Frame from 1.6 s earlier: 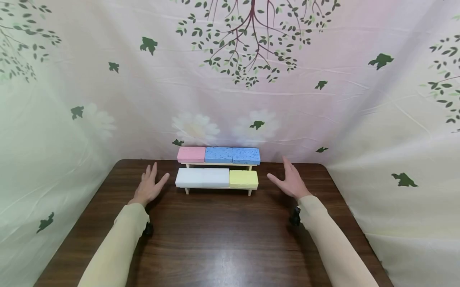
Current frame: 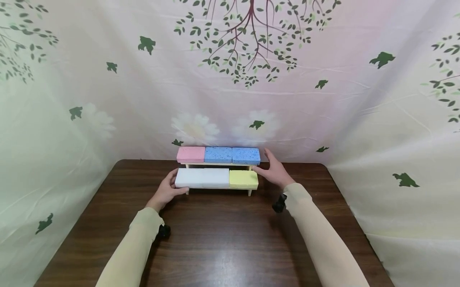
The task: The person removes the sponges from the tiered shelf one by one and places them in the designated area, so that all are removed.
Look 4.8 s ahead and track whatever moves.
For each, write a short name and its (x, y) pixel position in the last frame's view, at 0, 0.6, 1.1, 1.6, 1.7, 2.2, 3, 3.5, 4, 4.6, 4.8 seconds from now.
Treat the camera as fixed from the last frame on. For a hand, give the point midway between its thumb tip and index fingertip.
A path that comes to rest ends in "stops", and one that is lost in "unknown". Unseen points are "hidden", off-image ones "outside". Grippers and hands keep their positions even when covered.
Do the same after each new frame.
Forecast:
blue sponge: (246, 155) (246, 155) (246, 155) (246, 155) (246, 155) (248, 156) (257, 157) (266, 159) (274, 162) (278, 170) (278, 174)
right hand: (263, 158) (259, 156) (258, 155) (258, 155) (258, 155) (260, 155) (269, 157) (279, 158) (287, 163) (291, 172) (291, 176)

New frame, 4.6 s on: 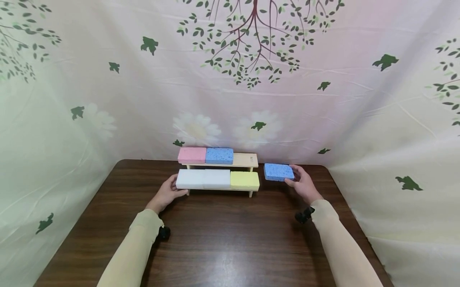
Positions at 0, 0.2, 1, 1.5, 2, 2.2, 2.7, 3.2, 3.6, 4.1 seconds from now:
blue sponge: (279, 171) (279, 175) (278, 183) stops
right hand: (292, 173) (292, 177) (291, 184) (290, 188) (289, 189) (289, 188) (289, 188) (289, 183) (284, 176) (275, 168)

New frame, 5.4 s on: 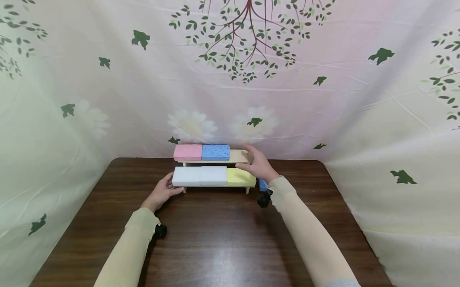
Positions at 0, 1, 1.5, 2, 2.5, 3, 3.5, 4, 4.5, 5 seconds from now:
blue sponge: (216, 151) (216, 151) (216, 151) (216, 151) (216, 152) (216, 152) (218, 152) (222, 151) (225, 153) (231, 153)
right hand: (243, 155) (230, 154) (228, 152) (227, 151) (227, 151) (228, 152) (229, 151) (233, 151) (237, 152) (242, 153)

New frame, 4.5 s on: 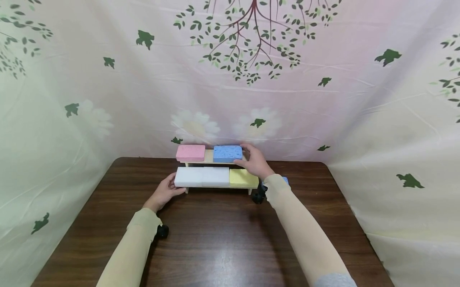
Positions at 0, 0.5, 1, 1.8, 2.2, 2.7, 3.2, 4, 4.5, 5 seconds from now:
blue sponge: (228, 153) (233, 154) (239, 154) (252, 158) (258, 159) (265, 161) (274, 163) (285, 170) (295, 175) (302, 180)
right hand: (240, 153) (245, 154) (252, 155) (264, 159) (270, 161) (279, 163) (287, 165) (299, 172) (309, 177) (317, 182)

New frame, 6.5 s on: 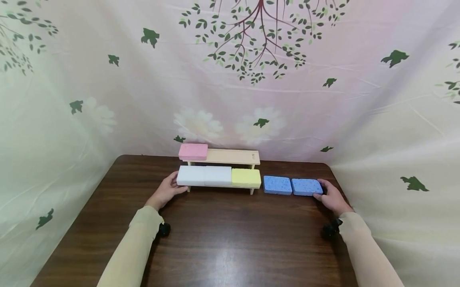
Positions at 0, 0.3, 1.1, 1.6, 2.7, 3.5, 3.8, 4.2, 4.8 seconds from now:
right hand: (322, 188) (321, 189) (314, 176) (298, 170) (267, 160) (251, 156) (244, 155) (236, 156) (225, 155)

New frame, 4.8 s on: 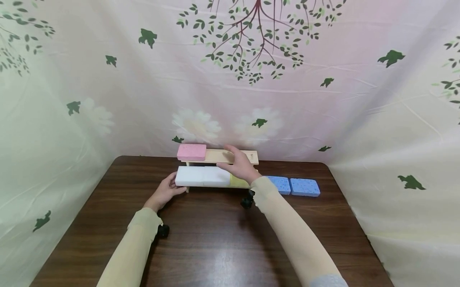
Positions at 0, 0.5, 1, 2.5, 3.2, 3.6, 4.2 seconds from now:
right hand: (223, 155) (214, 155) (209, 155) (200, 153) (201, 150) (203, 149) (208, 151)

